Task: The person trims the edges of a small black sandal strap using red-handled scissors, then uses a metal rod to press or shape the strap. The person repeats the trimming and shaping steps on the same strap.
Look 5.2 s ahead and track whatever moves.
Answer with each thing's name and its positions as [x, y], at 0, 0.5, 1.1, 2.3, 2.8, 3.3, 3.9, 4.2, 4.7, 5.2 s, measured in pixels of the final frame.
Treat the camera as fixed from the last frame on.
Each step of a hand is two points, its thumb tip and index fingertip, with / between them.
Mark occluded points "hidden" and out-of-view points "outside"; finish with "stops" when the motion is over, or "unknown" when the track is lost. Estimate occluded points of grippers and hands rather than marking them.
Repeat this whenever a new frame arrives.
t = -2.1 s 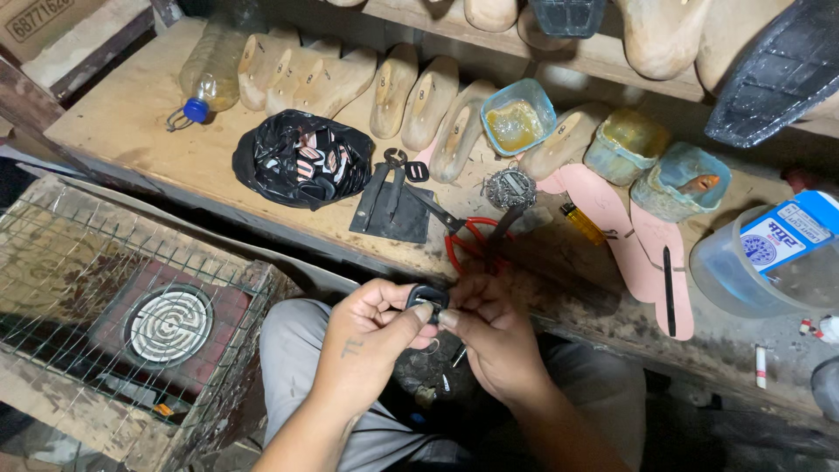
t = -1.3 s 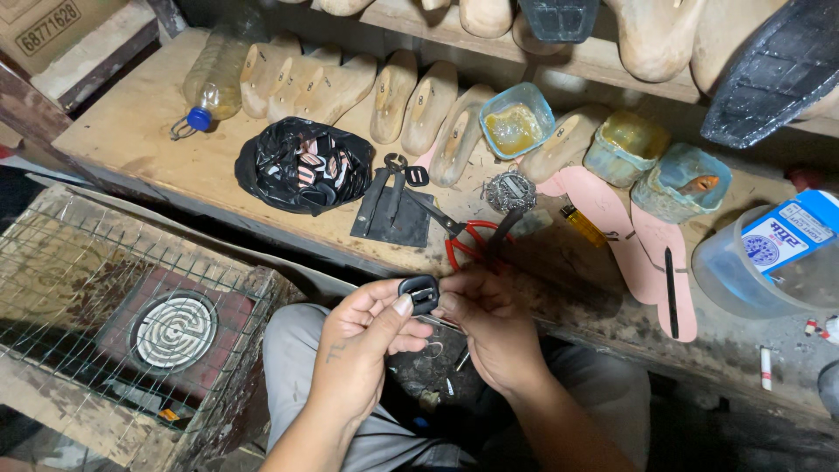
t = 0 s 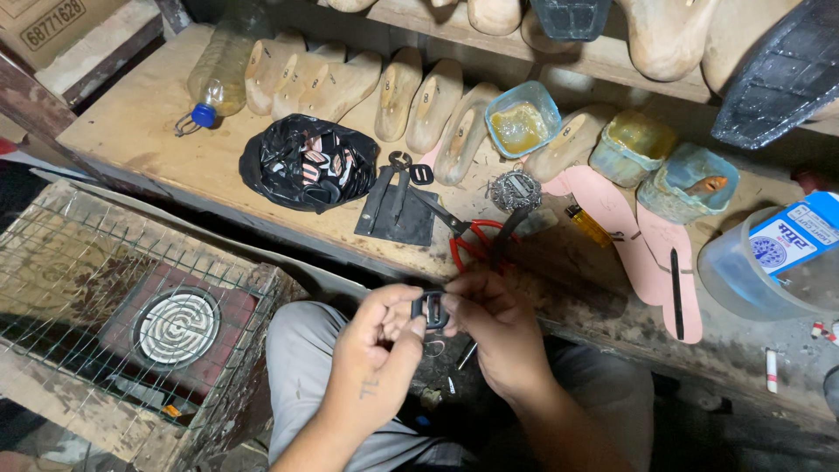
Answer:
black strap buckle: [430, 311] [417, 292] [420, 290] [419, 261] [422, 265] [425, 262] [413, 268] [428, 288] [443, 306] [443, 300]
wooden-handled cobbler's hammer: [558, 275] [558, 275] [558, 275] [463, 269] [462, 273] [463, 274] [538, 261] [546, 270] [553, 282] [553, 282]
left hand: [422, 323]/[424, 287] [410, 307]/[417, 296] [411, 302]/[417, 282] [410, 265]/[400, 266] [411, 268]/[408, 270] [419, 274]/[405, 269] [404, 289]/[402, 270] [410, 305]/[413, 293] [425, 310]/[426, 290] [422, 312]/[433, 295]
right hand: [452, 303]/[450, 294] [442, 306]/[440, 294] [451, 304]/[455, 287] [468, 287]/[469, 257] [471, 286]/[473, 259] [462, 285]/[461, 255] [529, 278]/[542, 249] [520, 284]/[531, 262] [464, 309]/[458, 292] [470, 305]/[470, 285]

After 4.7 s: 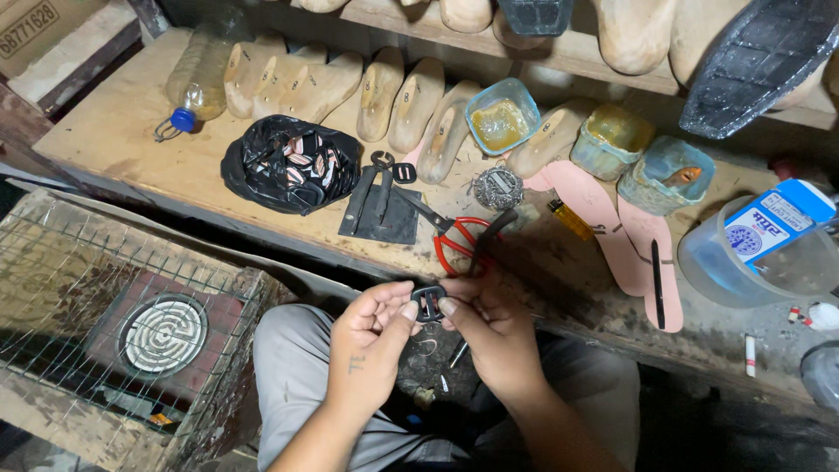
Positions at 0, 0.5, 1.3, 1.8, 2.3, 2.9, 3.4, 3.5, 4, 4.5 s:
black strap buckle: [429, 303] [429, 297] [426, 300] [430, 305] [431, 305] [427, 313] [432, 316] [432, 316] [436, 327] [434, 328]
left hand: [410, 308]/[412, 287] [407, 310]/[419, 293] [407, 314]/[409, 290] [411, 321]/[412, 292] [417, 326]/[417, 283] [422, 320]/[425, 285] [414, 320]/[426, 293] [415, 318]/[426, 291] [430, 331]/[437, 305] [424, 325]/[434, 303]

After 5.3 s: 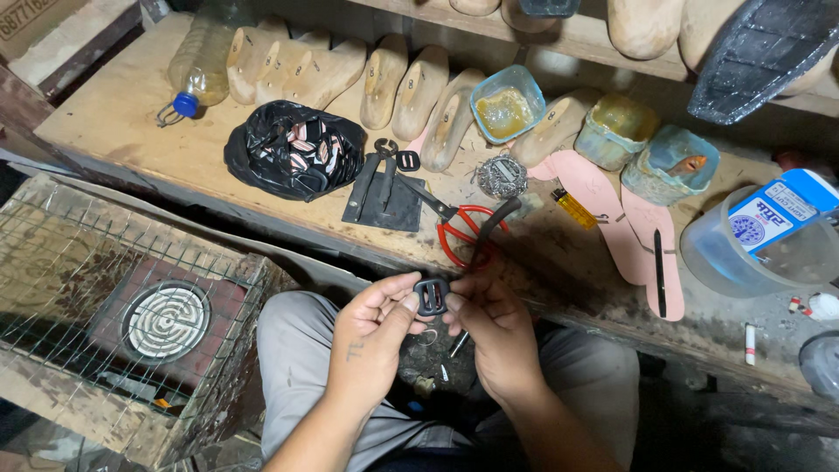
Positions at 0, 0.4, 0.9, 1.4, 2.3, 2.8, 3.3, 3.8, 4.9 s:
black strap buckle: [431, 296] [436, 292] [400, 256] hidden hidden hidden hidden hidden hidden
black buckle with pink backing: hidden hidden hidden hidden hidden hidden [332, 217] [348, 242] [349, 240]
red-handled scissors: [447, 214] [447, 214] [447, 214] [447, 214] [447, 214] [447, 214] [447, 214] [447, 214] [425, 216]
wooden-handled cobbler's hammer: [539, 267] [539, 267] [539, 267] [539, 267] [539, 267] [539, 267] [524, 262] [560, 263] [587, 269]
left hand: [413, 300]/[420, 277] [418, 303]/[425, 280] [388, 265]/[392, 244] [371, 132]/[369, 117] [348, 157]/[326, 147] [315, 134]/[312, 137] [326, 220]/[327, 207] [350, 245]/[350, 224] [347, 241]/[343, 233]
right hand: [455, 302]/[455, 291] [446, 307]/[451, 288] [471, 264]/[470, 263] [468, 275]/[467, 275] [472, 278]/[468, 272] [462, 274]/[459, 266] [505, 268]/[514, 240] [545, 272]/[553, 245] [439, 262]/[452, 259]

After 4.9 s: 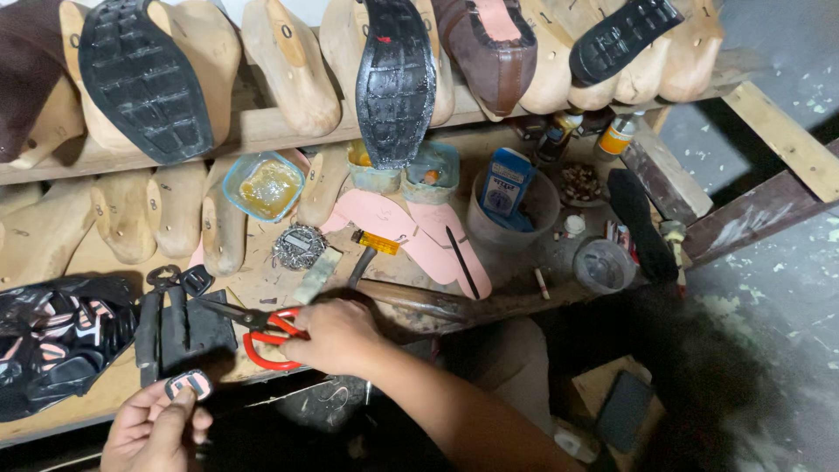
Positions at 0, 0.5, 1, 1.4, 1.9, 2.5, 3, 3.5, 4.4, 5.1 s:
black buckle with pink backing: [189, 385] [200, 370] [177, 359] [167, 361] [183, 361] [191, 362] [237, 348] [239, 350] [219, 360] [198, 368]
red-handled scissors: [254, 320] [283, 365] [294, 385] [281, 413] [283, 410] [281, 412] [294, 387] [289, 387] [290, 402] [313, 418]
left hand: [186, 390]/[179, 382] [192, 385]/[178, 365] [168, 374]/[155, 351] [170, 377]/[144, 346] [183, 376]/[178, 354] [191, 370]/[183, 351] [233, 351]/[236, 330] [235, 353]/[232, 337] [213, 370]/[199, 356] [190, 380]/[180, 362]
right hand: [294, 351]/[308, 337] [311, 443]/[302, 405] [325, 429]/[307, 399] [326, 437]/[292, 427] [321, 437]/[307, 433] [308, 433]/[304, 438] [314, 392]/[310, 414] [306, 387]/[309, 417] [317, 433]/[305, 426] [339, 459]/[328, 426]

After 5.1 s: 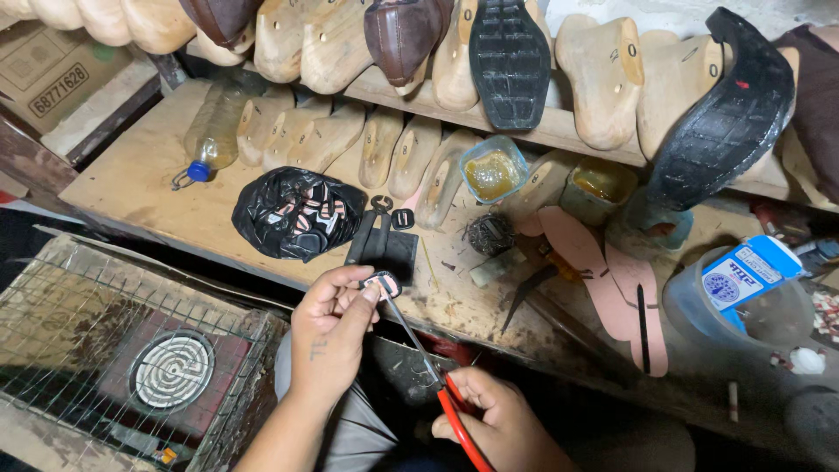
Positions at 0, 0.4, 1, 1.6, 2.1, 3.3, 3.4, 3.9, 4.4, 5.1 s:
black buckle with pink backing: [381, 286] [389, 290] [393, 300] [395, 300] [397, 304] [406, 291] [403, 287] [404, 293] [405, 293] [389, 281]
left hand: [373, 291]/[373, 274] [381, 300]/[383, 281] [386, 304]/[390, 289] [392, 302]/[394, 289] [387, 308]/[392, 291] [387, 294]/[393, 279] [385, 291]/[389, 277] [391, 297]/[392, 289] [391, 297]/[390, 289] [376, 281]/[374, 272]
right hand: [438, 428]/[439, 395] [446, 422]/[444, 395] [449, 418]/[441, 406] [443, 419]/[441, 404] [438, 420]/[454, 418] [459, 417]/[443, 392] [456, 416]/[444, 395] [452, 413]/[444, 398] [446, 409]/[444, 402] [438, 424]/[448, 415]

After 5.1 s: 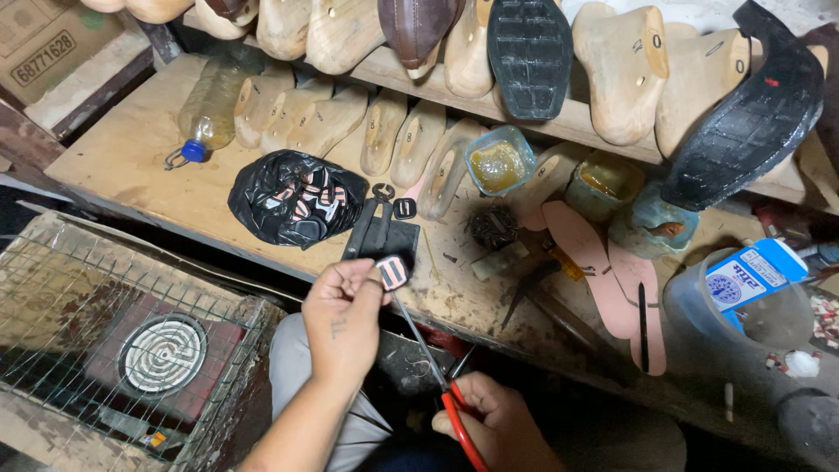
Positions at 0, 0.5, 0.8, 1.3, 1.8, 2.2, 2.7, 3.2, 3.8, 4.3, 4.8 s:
black buckle with pink backing: [391, 273] [400, 279] [408, 281] [407, 283] [400, 281] [393, 281] [400, 287] [404, 292] [406, 295] [407, 299] [377, 275]
red-handled scissors: [442, 383] [450, 374] [445, 355] [442, 338] [427, 333] [451, 369] [448, 374] [449, 380] stops
left hand: [377, 272]/[376, 263] [392, 292]/[394, 266] [405, 289]/[412, 281] [405, 287]/[411, 278] [402, 288]/[401, 270] [389, 285]/[390, 268] [393, 294]/[397, 277] [397, 295]/[399, 280] [401, 299]/[403, 288] [400, 303]/[402, 288] [374, 289]/[371, 258]
right hand: [436, 418]/[446, 409] [453, 415]/[447, 391] [448, 379]/[450, 393] [449, 359]/[446, 376] [431, 353]/[427, 353] [452, 405]/[447, 392] [444, 414]/[448, 395] [445, 421]/[449, 392] [450, 419]/[452, 403] [447, 415]/[465, 412] [457, 431]/[448, 404]

